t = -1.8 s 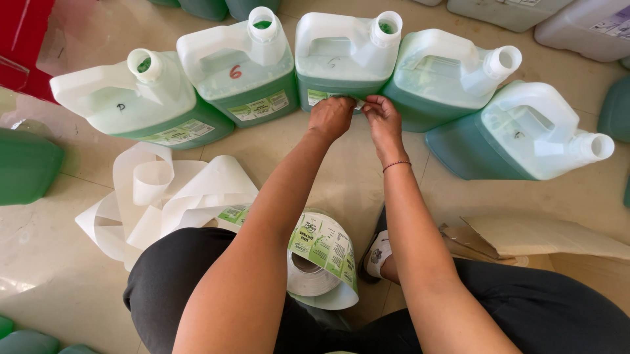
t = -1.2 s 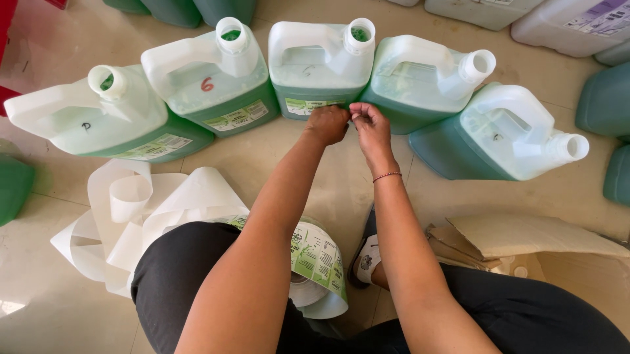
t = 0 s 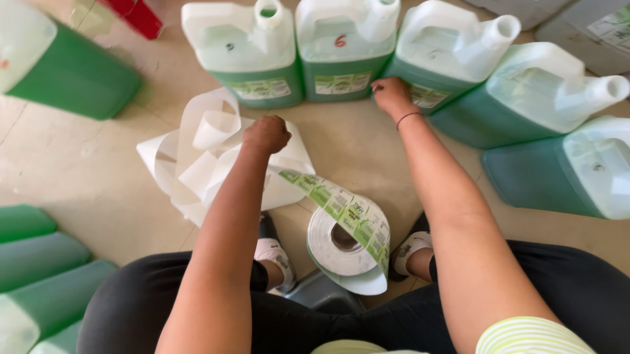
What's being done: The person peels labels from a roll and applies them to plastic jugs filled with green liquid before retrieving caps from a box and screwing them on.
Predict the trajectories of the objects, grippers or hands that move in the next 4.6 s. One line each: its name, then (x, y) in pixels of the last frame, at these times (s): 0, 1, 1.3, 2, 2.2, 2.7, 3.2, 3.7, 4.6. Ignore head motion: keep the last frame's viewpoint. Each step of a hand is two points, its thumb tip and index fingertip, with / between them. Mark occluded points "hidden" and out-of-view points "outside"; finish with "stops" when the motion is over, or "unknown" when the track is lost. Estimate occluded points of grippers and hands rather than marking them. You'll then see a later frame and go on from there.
roll of labels with trailing backing strip: (346, 216) (341, 205) (343, 206) (343, 214) (344, 213) (346, 208) stops
green and white label: hidden (301, 168) (309, 173) (313, 182) (313, 183) (315, 181) (314, 172) stops
left hand: (288, 135)/(282, 136) (272, 141)/(280, 149) (283, 148)/(286, 152) (285, 153)/(289, 156) (286, 154)/(293, 155) (280, 151)/(284, 154) (282, 145)/(289, 143) (284, 146)/(289, 148) (281, 147)/(283, 150)
right hand: (376, 86)/(372, 85) (289, 162)/(279, 151) (291, 163)/(279, 156) (287, 165)/(284, 160) (287, 167)/(284, 162) (287, 162)/(283, 161) (288, 158)/(281, 151) (288, 158)/(285, 155) (290, 149)/(287, 148)

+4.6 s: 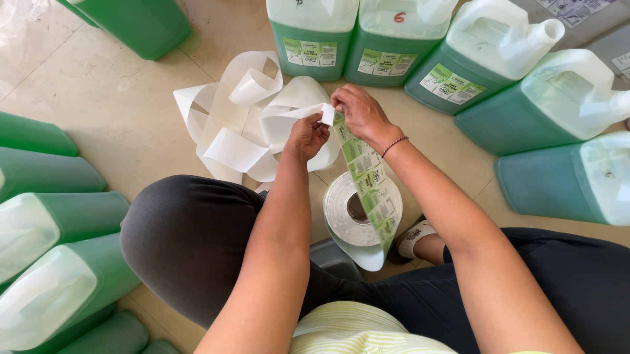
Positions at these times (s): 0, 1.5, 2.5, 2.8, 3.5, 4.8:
roll of labels with trailing backing strip: (368, 185) (351, 214) stops
green and white label: (350, 138) (515, 123) (519, 136) (518, 136) (521, 135) (526, 128)
left hand: (320, 111)/(321, 115) (489, 111)/(475, 111) (508, 117)/(497, 112) (507, 117)/(495, 112) (512, 116)/(494, 109) (506, 126)/(509, 129)
right hand: (338, 107)/(336, 105) (560, 127)/(572, 119) (542, 157)/(545, 149) (541, 155)/(543, 148) (541, 156)/(544, 148) (538, 155)/(555, 142)

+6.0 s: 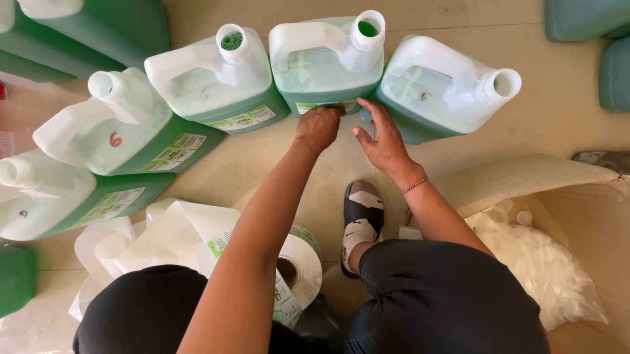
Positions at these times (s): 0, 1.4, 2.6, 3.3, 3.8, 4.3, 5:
roll of labels with trailing backing strip: (287, 275) (287, 275) (220, 286) (225, 279) (231, 274) (236, 271) (234, 276)
green and white label: hidden (231, 248) (175, 246) (182, 255) (182, 255) (185, 253) (173, 264)
left hand: (332, 120)/(342, 113) (201, 216)/(198, 201) (163, 238)/(170, 227) (178, 232)/(168, 210) (176, 232)/(166, 208) (181, 226)/(174, 205) (138, 227)/(164, 225)
right hand: (354, 130)/(360, 100) (335, 127)/(330, 126) (261, 139)/(262, 135) (164, 225)/(158, 215) (160, 227)/(157, 215) (154, 231)/(146, 224) (154, 235)/(146, 233)

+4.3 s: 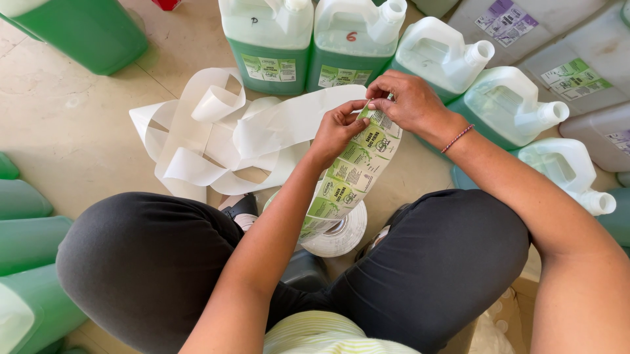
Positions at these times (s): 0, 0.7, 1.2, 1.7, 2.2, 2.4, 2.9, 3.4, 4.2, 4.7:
roll of labels with trailing backing strip: (339, 187) (335, 188) (331, 188) (320, 182) (320, 167) (329, 233) stops
green and white label: (376, 136) (371, 135) (366, 139) (350, 129) (412, 77) (458, 85) (466, 176) (494, 192) (509, 188) (514, 187)
left hand: (368, 120)/(372, 104) (356, 94)/(362, 109) (353, 104)/(358, 110) (326, 107)/(325, 115) (292, 124)/(292, 131) (270, 134)/(249, 122) (440, 171)/(444, 141) (475, 173)/(469, 168) (490, 171)/(483, 165) (498, 169)/(486, 159)
right hand: (371, 106)/(372, 97) (372, 108)/(370, 101) (363, 112)/(364, 106) (368, 108)/(371, 99) (455, 55)/(456, 46) (507, 77)/(511, 70) (493, 192)/(495, 188) (521, 212)/(520, 207) (530, 212)/(531, 206) (530, 212)/(532, 205)

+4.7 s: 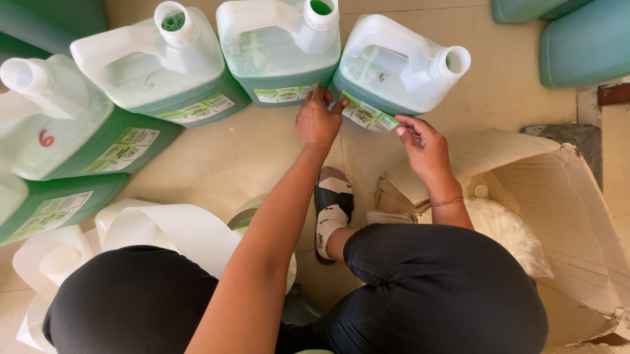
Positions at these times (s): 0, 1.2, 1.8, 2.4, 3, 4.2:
left hand: (346, 102)/(329, 101) (383, 134)/(387, 126) (314, 106)/(319, 101) (283, 176)/(287, 164) (331, 145)/(322, 120) (346, 136)/(333, 107)
right hand: (399, 129)/(399, 118) (401, 125)/(400, 117) (415, 131)/(413, 125) (400, 146)/(400, 138) (392, 148)/(396, 137) (391, 139)/(393, 128)

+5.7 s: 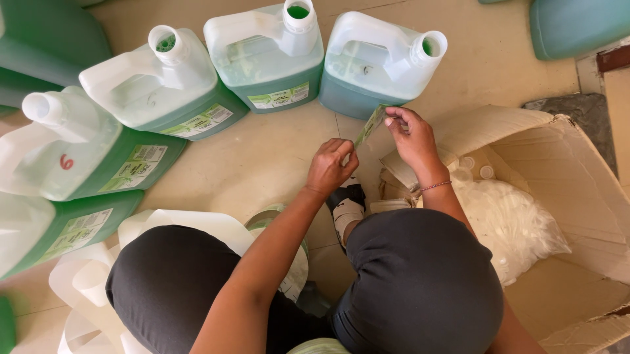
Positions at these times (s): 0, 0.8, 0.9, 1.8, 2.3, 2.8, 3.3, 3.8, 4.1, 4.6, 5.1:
green and white label: (370, 126) (345, 153) (341, 149) (353, 124) (352, 112) (353, 110) (357, 107) (356, 104) (356, 104) (352, 100) (349, 98)
left hand: (352, 153)/(348, 153) (329, 155)/(323, 152) (328, 155)/(321, 153) (323, 115)/(315, 114) (328, 100)/(322, 98) (328, 98)/(322, 96) (330, 96)/(320, 95) (347, 109)/(347, 107) (354, 111)/(350, 116) (364, 121)/(364, 123) (375, 127)/(373, 125)

